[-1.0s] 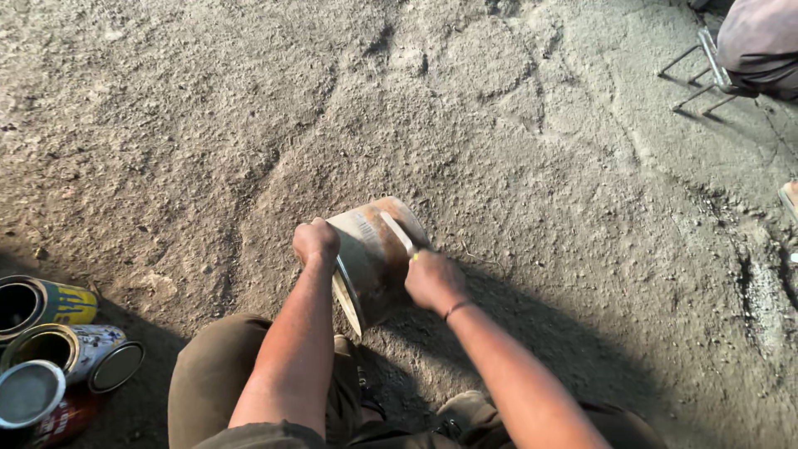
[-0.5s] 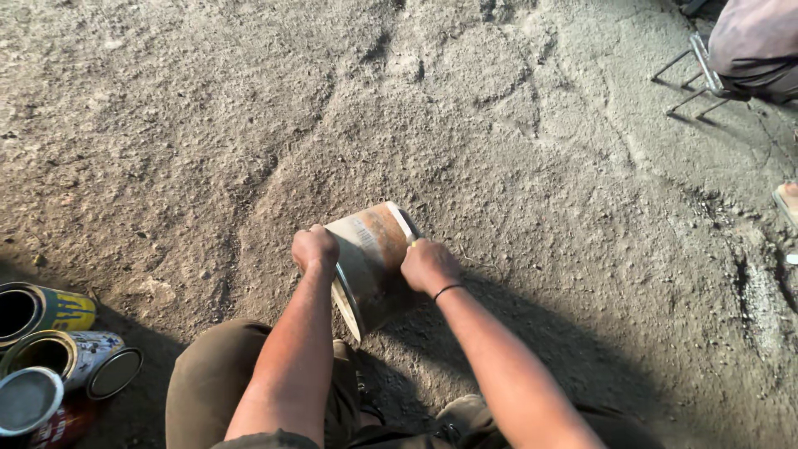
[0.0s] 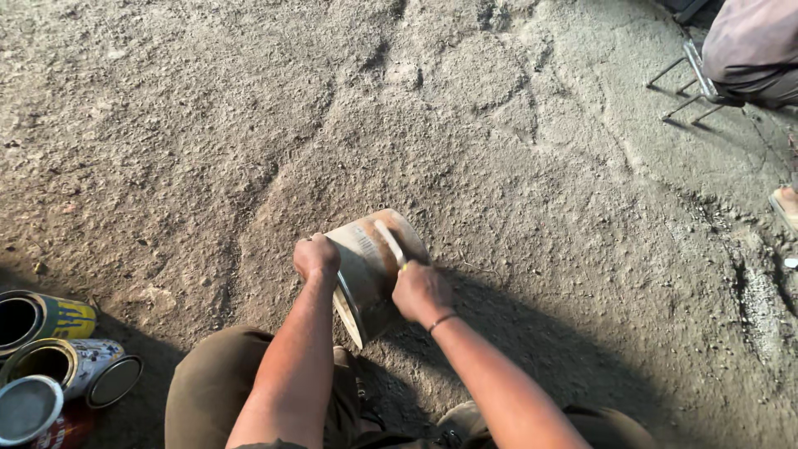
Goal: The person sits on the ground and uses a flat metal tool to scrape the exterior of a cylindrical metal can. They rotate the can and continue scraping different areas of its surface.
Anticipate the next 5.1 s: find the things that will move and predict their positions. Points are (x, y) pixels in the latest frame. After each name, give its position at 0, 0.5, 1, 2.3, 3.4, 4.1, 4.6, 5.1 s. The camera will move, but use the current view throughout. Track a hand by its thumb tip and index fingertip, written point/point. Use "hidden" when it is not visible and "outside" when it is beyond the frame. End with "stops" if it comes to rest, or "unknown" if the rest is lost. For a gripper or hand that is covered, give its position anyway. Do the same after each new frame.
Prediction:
flat metal scraper with yellow handle: (394, 247) (403, 240) (400, 247) (400, 230) (397, 264) (400, 260) (398, 289) (398, 276)
right hand: (403, 265)/(409, 271) (407, 271)/(413, 280) (405, 265)/(412, 271) (407, 270)/(410, 271) (405, 294)/(413, 299) stops

